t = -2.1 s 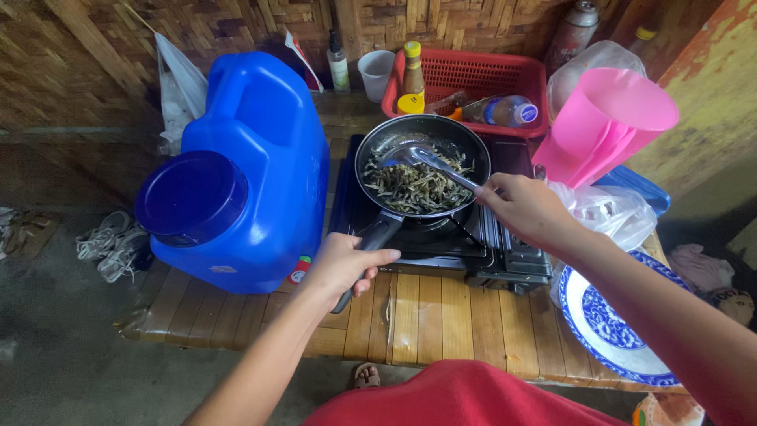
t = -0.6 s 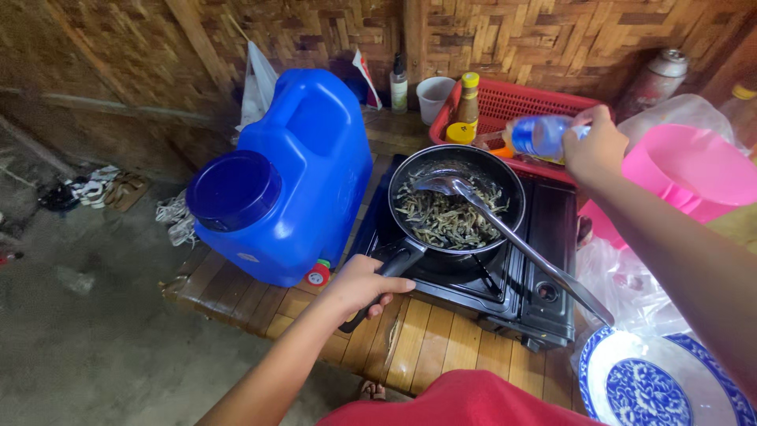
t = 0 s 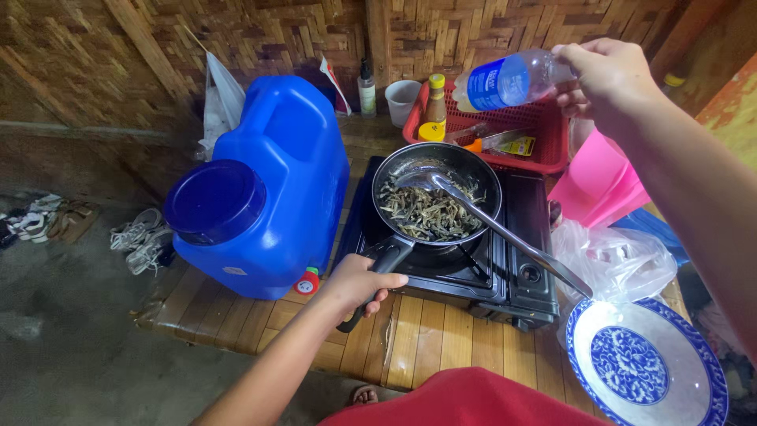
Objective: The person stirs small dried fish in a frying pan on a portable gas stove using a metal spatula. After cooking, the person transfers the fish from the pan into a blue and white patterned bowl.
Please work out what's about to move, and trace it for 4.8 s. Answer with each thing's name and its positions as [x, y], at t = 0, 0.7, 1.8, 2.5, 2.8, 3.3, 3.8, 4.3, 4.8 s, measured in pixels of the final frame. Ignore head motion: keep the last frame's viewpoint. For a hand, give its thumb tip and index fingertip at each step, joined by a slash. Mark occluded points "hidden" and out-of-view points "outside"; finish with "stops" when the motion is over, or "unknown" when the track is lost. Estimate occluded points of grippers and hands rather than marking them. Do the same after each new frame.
black frying pan: [436, 195] [432, 196] [439, 196] [437, 184] [438, 184] [439, 181] [439, 176] [437, 173] [434, 179]
long metal spatula: [491, 222] [491, 222] [491, 222] [491, 222] [491, 222] [491, 222] [491, 222] [492, 194] [493, 201]
clear plastic bottle with blue label: [511, 82] [496, 96] [488, 115] [482, 124] [512, 119] [520, 132] [510, 144] [522, 153] [522, 153]
left hand: [404, 282]/[386, 284] [400, 279]/[382, 284] [404, 282]/[387, 287] [404, 268]/[387, 275] [404, 267]/[386, 274] [403, 264]/[385, 271] [404, 258]/[384, 267] [404, 254]/[385, 262] [394, 262]/[374, 268]
right hand: [559, 53]/[562, 62] [530, 76]/[538, 64] [522, 105]/[526, 89] [538, 120]/[526, 143] [546, 108]/[555, 106] [538, 132]/[551, 122] [523, 152]/[528, 125] [503, 205]/[499, 195] [505, 212]/[493, 193]

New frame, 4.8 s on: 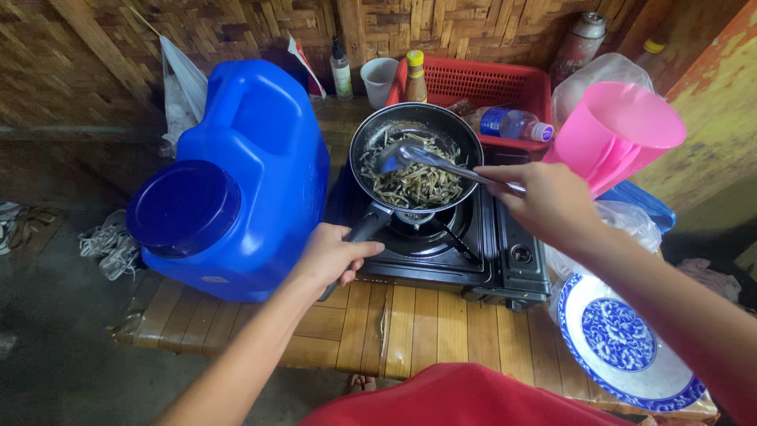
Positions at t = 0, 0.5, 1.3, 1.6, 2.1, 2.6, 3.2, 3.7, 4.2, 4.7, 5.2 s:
black frying pan: [416, 159] [418, 169] [411, 175] [411, 176] [408, 176] [408, 181] [410, 181] [410, 182] [412, 182] [410, 174] [407, 174]
long metal spatula: [479, 178] [493, 178] [498, 185] [508, 187] [518, 142] [516, 166] [522, 180] [535, 159] [506, 151] [495, 204] [467, 209]
left hand: [380, 249]/[361, 257] [375, 259]/[356, 265] [366, 263]/[347, 267] [365, 265]/[347, 269] [366, 264]/[349, 270] [368, 269]/[347, 274] [368, 268]/[351, 273] [367, 269]/[348, 273] [367, 269]/[349, 273] [391, 260]/[376, 271] [389, 260]/[373, 273]
right hand: [492, 188]/[479, 169] [504, 188]/[491, 166] [524, 202]/[499, 184] [539, 199]/[508, 182] [547, 156]/[520, 138] [540, 185]/[521, 161] [535, 195]/[519, 175] [544, 177]/[534, 154] [538, 170]/[522, 149] [490, 200]/[474, 183] [480, 212]/[451, 193]

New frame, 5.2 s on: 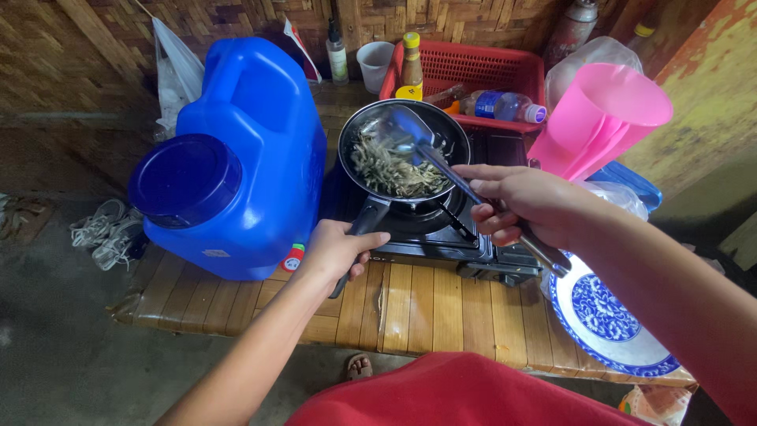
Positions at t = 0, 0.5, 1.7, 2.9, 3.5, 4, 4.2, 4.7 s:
black frying pan: [403, 151] [405, 147] [409, 153] [403, 143] [402, 142] [401, 140] [397, 137] [402, 143]
long metal spatula: [461, 183] [459, 187] [491, 127] [494, 179] [468, 188] [494, 193] [501, 179] [498, 157]
left hand: [386, 236]/[369, 248] [386, 231]/[370, 241] [374, 242]/[353, 251] [379, 230]/[359, 240] [378, 228]/[361, 237] [377, 228]/[361, 237] [378, 226]/[360, 235] [390, 227]/[374, 237]
right hand: [475, 186]/[446, 168] [484, 206]/[450, 169] [523, 143]/[504, 121] [509, 182]/[480, 188] [477, 194]/[460, 191] [497, 194]/[482, 194] [512, 184]/[497, 180] [505, 160]/[493, 176]

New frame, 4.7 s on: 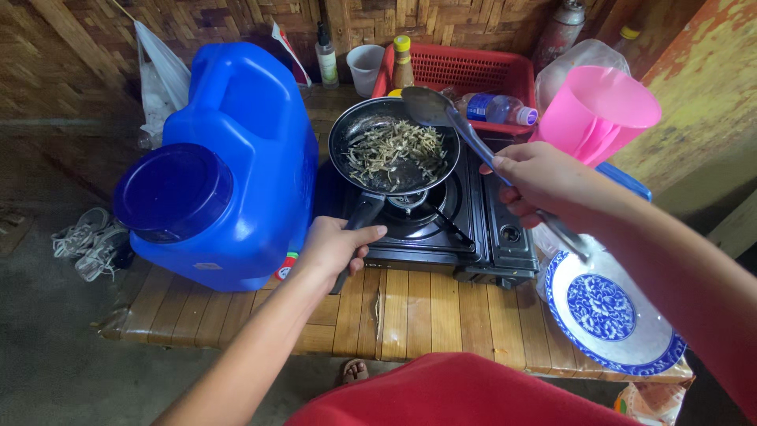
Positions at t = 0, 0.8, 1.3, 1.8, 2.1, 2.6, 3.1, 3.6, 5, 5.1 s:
black frying pan: [394, 147] [404, 147] [405, 148] [416, 149] [417, 150] [407, 155] [413, 158] [416, 156] [407, 151] [406, 150]
long metal spatula: [490, 159] [481, 180] [452, 196] [460, 198] [452, 204] [485, 167] [461, 178] [465, 164] [512, 137] [516, 130]
left hand: [384, 231]/[368, 241] [397, 238]/[379, 256] [403, 237]/[384, 254] [401, 239]/[382, 251] [401, 237]/[386, 250] [386, 241]/[366, 253] [381, 247]/[358, 260] [387, 245]/[365, 255] [379, 236]/[360, 245] [378, 236]/[361, 246]
right hand: [497, 161]/[486, 178] [484, 184]/[475, 202] [446, 184]/[432, 182] [464, 190]/[452, 214] [456, 203]/[449, 227] [494, 174]/[485, 188] [468, 185]/[468, 181] [467, 169]/[468, 169] [529, 150]/[506, 132] [531, 141]/[510, 120]

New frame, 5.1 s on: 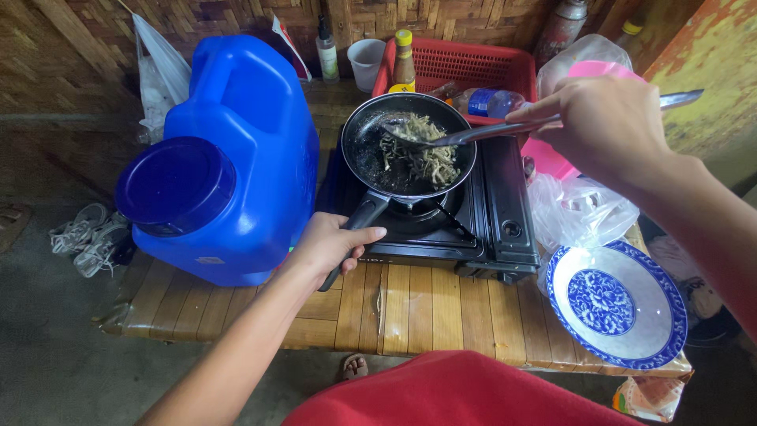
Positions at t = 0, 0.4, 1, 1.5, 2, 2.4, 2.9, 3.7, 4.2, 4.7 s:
long metal spatula: [520, 128] [511, 137] [525, 137] [525, 150] [508, 171] [505, 162] [511, 151] [495, 181] [515, 159] [523, 166]
right hand: [535, 139]/[515, 117] [523, 155]/[513, 130] [527, 157]/[522, 129] [531, 171]/[530, 147] [513, 191]/[505, 161] [507, 182]/[502, 154] [516, 170]/[511, 144] [508, 201]/[495, 174] [522, 181]/[516, 151] [525, 186]/[527, 158]

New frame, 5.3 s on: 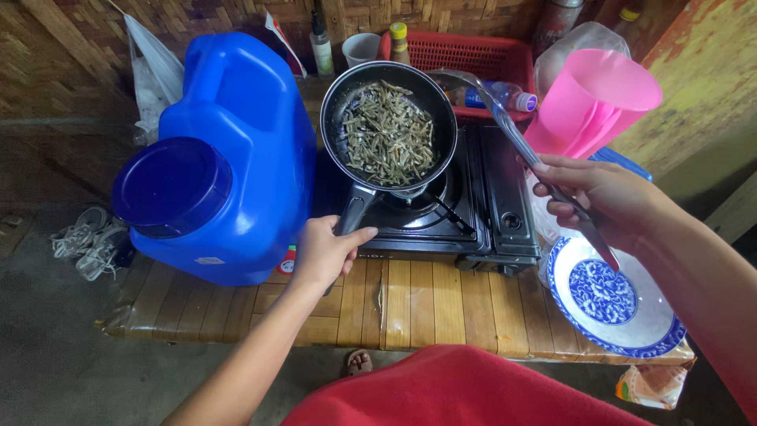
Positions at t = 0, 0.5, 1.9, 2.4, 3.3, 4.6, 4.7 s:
black frying pan: [389, 127] [395, 120] [408, 143] [399, 149] [407, 150] [404, 140] [403, 135]
long metal spatula: [524, 149] [522, 169] [476, 183] [500, 158] [461, 171] [466, 173] [468, 171]
left hand: [374, 231]/[353, 246] [373, 229]/[354, 239] [393, 231]/[373, 244] [380, 234]/[358, 251] [387, 238]/[369, 251] [387, 223]/[369, 236] [387, 219]/[369, 233]
right hand: [543, 165]/[531, 172] [543, 176]/[515, 180] [482, 185]/[468, 168] [514, 163]/[495, 140] [470, 177]/[457, 160] [484, 195]/[470, 157] [486, 199]/[476, 167]

